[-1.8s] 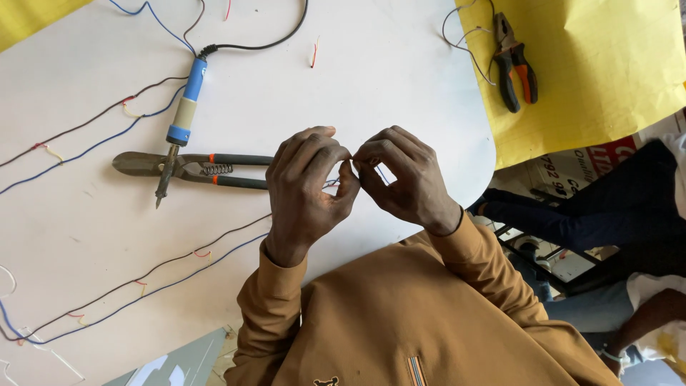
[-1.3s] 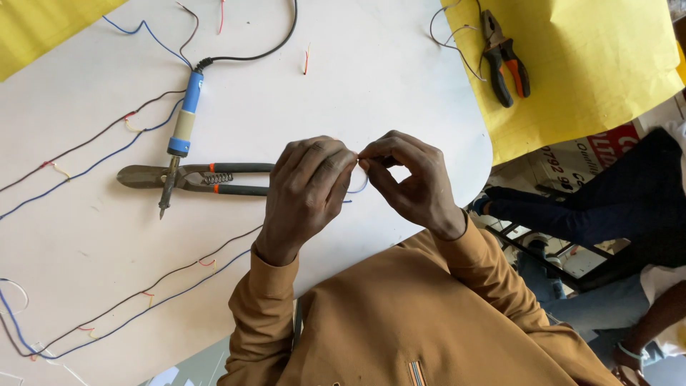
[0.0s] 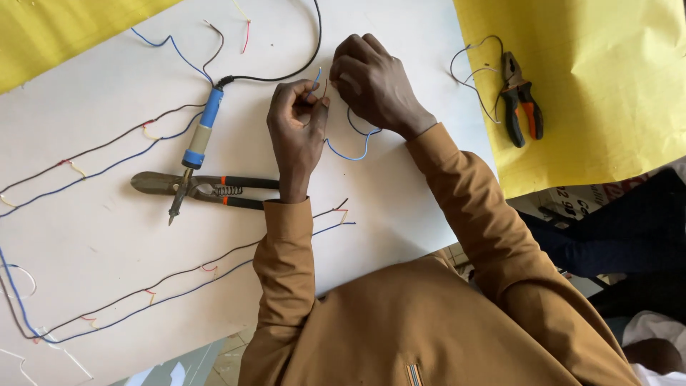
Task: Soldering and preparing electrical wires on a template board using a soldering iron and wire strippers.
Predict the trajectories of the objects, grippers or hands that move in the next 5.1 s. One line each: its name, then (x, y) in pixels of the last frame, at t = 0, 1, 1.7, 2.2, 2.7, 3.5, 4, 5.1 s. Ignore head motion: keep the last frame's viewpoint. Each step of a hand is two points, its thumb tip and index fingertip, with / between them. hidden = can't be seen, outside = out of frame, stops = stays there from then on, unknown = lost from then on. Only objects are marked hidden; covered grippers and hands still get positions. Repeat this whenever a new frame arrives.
loose blue wire: (354, 158) (361, 184) (359, 192) (369, 184) (326, 117) (208, 201) (244, 129) (248, 113)
left hand: (323, 100)/(317, 87) (327, 97)/(327, 104) (321, 108)/(324, 108) (323, 100)/(325, 95) (289, 117)/(291, 104) (32, 98)/(21, 92) (298, 83)/(318, 62) (310, 93)/(317, 93)
right hand: (335, 77)/(337, 78) (343, 94)/(340, 93) (340, 92)/(341, 92) (383, 97)/(391, 109) (319, 192)/(313, 181) (253, 230)/(242, 229) (344, 163)/(332, 154) (339, 92)/(338, 95)

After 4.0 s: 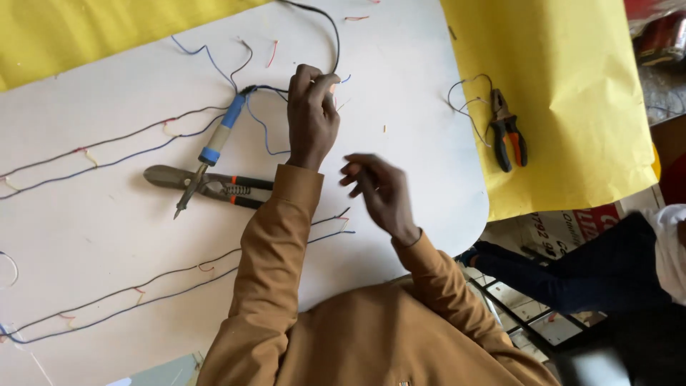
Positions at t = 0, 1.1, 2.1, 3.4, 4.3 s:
loose blue wire: (265, 134) (274, 117) (265, 121) (263, 120) (265, 114)
left hand: (318, 97)/(339, 80) (331, 104)/(336, 105) (333, 115)/(339, 107) (328, 112)/(334, 118) (335, 111)/(336, 116)
right hand: (356, 168)/(345, 160) (353, 108)/(352, 111) (360, 112)/(349, 108) (344, 114)/(346, 114) (341, 130)/(341, 138)

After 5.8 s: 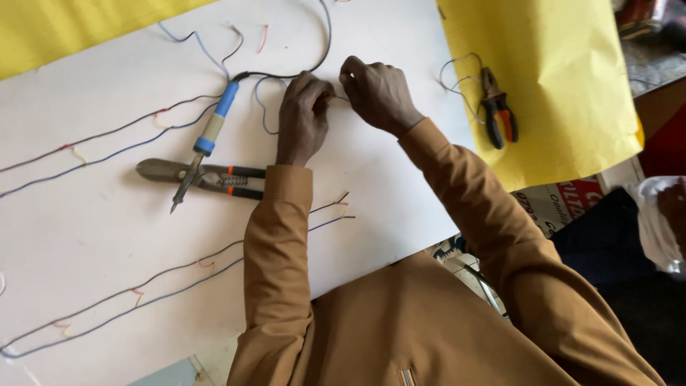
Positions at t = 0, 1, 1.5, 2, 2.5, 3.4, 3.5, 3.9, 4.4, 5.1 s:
right hand: (345, 74)/(350, 76) (340, 94)/(335, 107) (342, 93)/(340, 94) (348, 78)/(341, 83) (341, 95)/(334, 90) (340, 99)/(338, 82) (338, 98)/(337, 88) (339, 87)/(339, 90) (331, 95)/(334, 85) (350, 76)/(356, 70)

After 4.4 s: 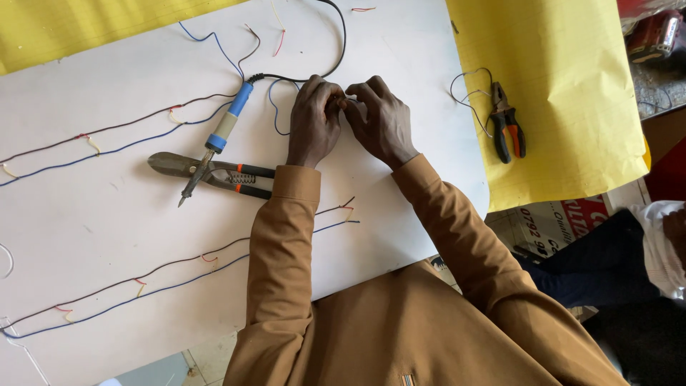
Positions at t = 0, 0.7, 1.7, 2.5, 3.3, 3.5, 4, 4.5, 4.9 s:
right hand: (345, 101)/(349, 92) (366, 84)/(372, 78) (348, 100)/(346, 99) (353, 86)/(348, 92) (352, 82)/(359, 88) (348, 96)/(356, 74) (348, 91)/(350, 95) (352, 96)/(363, 103) (348, 94)/(352, 97)

